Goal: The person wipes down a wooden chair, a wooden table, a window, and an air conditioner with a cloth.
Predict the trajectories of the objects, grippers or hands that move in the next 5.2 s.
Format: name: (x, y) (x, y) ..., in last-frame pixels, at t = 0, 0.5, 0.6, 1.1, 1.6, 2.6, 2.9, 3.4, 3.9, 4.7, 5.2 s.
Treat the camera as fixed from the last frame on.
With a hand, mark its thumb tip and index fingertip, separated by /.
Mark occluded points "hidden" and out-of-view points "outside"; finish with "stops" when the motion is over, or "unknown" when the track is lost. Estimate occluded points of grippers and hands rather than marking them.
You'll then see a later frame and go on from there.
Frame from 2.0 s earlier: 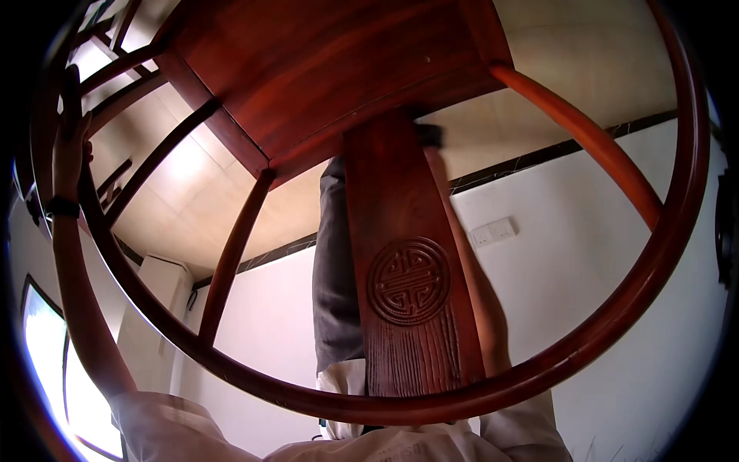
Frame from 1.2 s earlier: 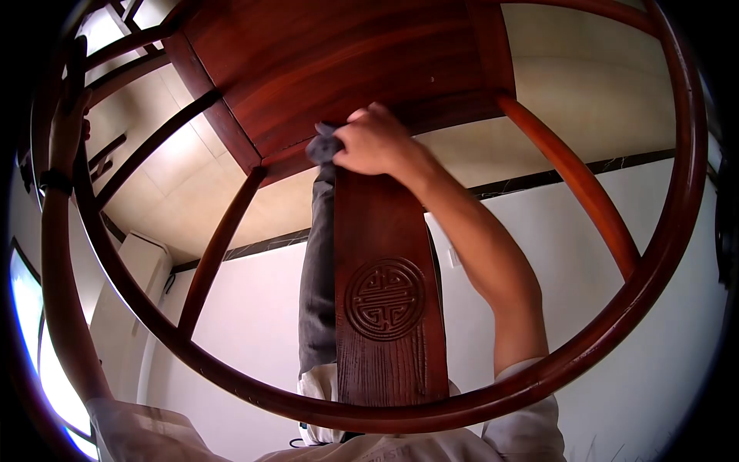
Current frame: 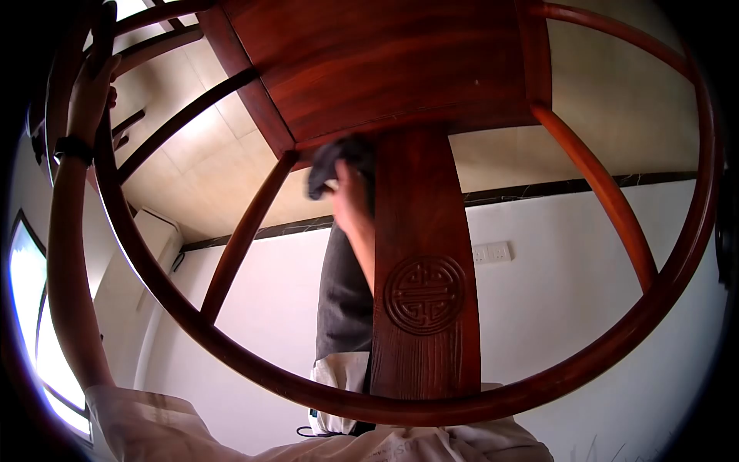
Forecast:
gray cleaning cloth: (338, 162) (458, 175) (471, 183) (548, 243) (471, 123) (555, 114) (563, 122) (653, 79) (553, 3) hidden hidden
left hand: (117, 56)/(112, 66) (114, 57)/(112, 62) (114, 59)/(111, 63) (112, 57)/(110, 64) (112, 67)/(109, 69) (109, 72)/(105, 83) (112, 70)/(109, 70) (120, 72)/(112, 67) (116, 72)/(102, 62) (117, 72)/(98, 63) (115, 64)/(96, 57)
right hand: (342, 160)/(333, 157) (458, 217)/(442, 207) (495, 248)/(481, 234) (552, 249)/(549, 224) (501, 134)/(487, 125) (540, 105)/(555, 101) (575, 120)/(562, 108) (657, 82)/(660, 68) (546, 8)/(557, 3) unknown

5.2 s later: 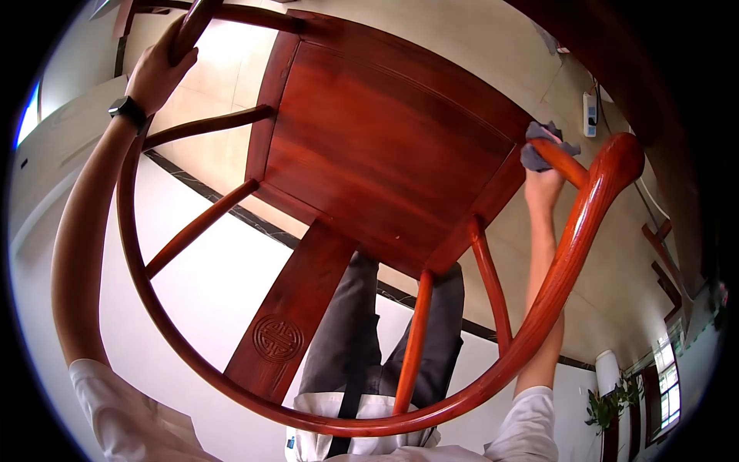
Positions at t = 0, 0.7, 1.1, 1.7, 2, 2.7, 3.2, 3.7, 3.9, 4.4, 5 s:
gray cleaning cloth: (546, 147) (327, 99) (271, 89) (333, 122) (469, 157) (308, 191) (538, 403) (423, 398) (411, 396) (440, 397) (578, 399)
left hand: (194, 50)/(187, 16) (201, 41)/(199, 15) (190, 46)/(187, 33) (189, 45)/(187, 26) (186, 45)/(186, 28) (202, 50)/(195, 18) (153, 306)/(123, 324) unknown
right hand: (530, 147)/(541, 133) (324, 114)/(324, 75) (267, 130)/(264, 99) (354, 148)/(336, 121) (447, 163)/(470, 152) (302, 211)/(300, 202) (496, 408)/(539, 400) (422, 398)/(428, 395) (412, 397)/(416, 394) (444, 399)/(444, 395) (588, 399)/(584, 394)

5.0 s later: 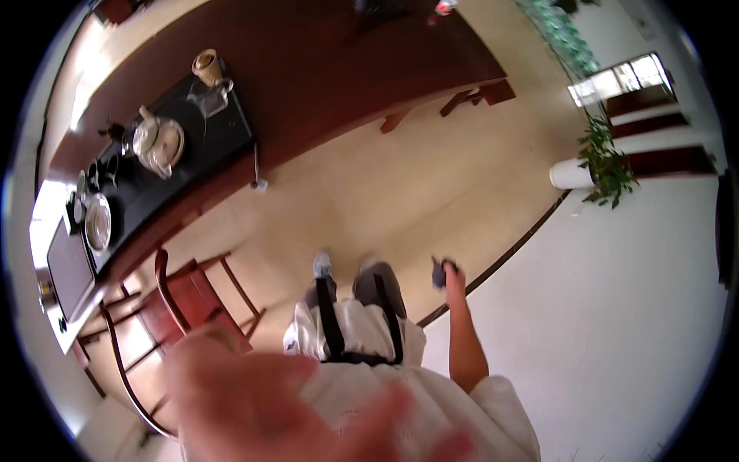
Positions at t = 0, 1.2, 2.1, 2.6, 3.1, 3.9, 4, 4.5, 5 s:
gray cleaning cloth: (440, 273) (377, 65) (352, 73) (339, 78) (441, 53) (482, 51) (479, 51) (443, 3) outside
left hand: (380, 437)/(399, 424) (282, 196)/(280, 204) (278, 132)/(266, 113) (350, 101)/(347, 81) (447, 74)/(449, 63) (458, 56)/(455, 51) (450, 57)/(447, 52) (445, 50)/(434, 47) (447, 52)/(436, 47)
right hand: (444, 260)/(445, 261) (351, 80)/(352, 63) (455, 167)/(455, 167) (491, 177)/(489, 176) (487, 216)/(486, 215) (480, 63)/(486, 49) (475, 60)/(480, 49) (444, 12)/(444, 4) outside

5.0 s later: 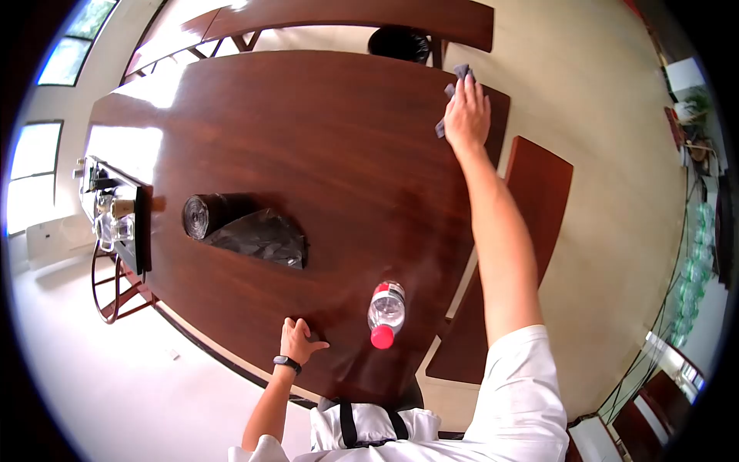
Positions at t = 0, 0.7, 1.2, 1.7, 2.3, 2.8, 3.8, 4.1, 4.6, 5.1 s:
gray cleaning cloth: (456, 92) (403, 182) (342, 371) (364, 200) (406, 121) (298, 280) (403, 379) (342, 324) (233, 327) (335, 323)
water bottle with red cap: (387, 312) (387, 312) (320, 340) (314, 221) (322, 214) stops
roll of black garbage bags: (239, 226) (239, 226) (239, 226) (239, 226) (239, 226) (239, 226) (239, 226) (239, 226) (239, 226) (203, 220)
left hand: (325, 346)/(304, 335) (370, 338)/(347, 293) (331, 348)/(313, 323) (335, 232)/(303, 202) (319, 249)/(292, 213) (280, 379)/(276, 369) (302, 408)/(303, 405) (297, 417)/(301, 416) (214, 365)/(212, 359) (208, 253)/(203, 248)
right hand: (454, 96)/(461, 79) (417, 220)/(397, 202) (349, 379)/(332, 370) (388, 228)/(369, 215) (406, 151)/(399, 128) (291, 310)/(287, 286) (399, 382)/(408, 372) (326, 331)/(330, 317) (252, 348)/(238, 335) (320, 341)/(325, 327)

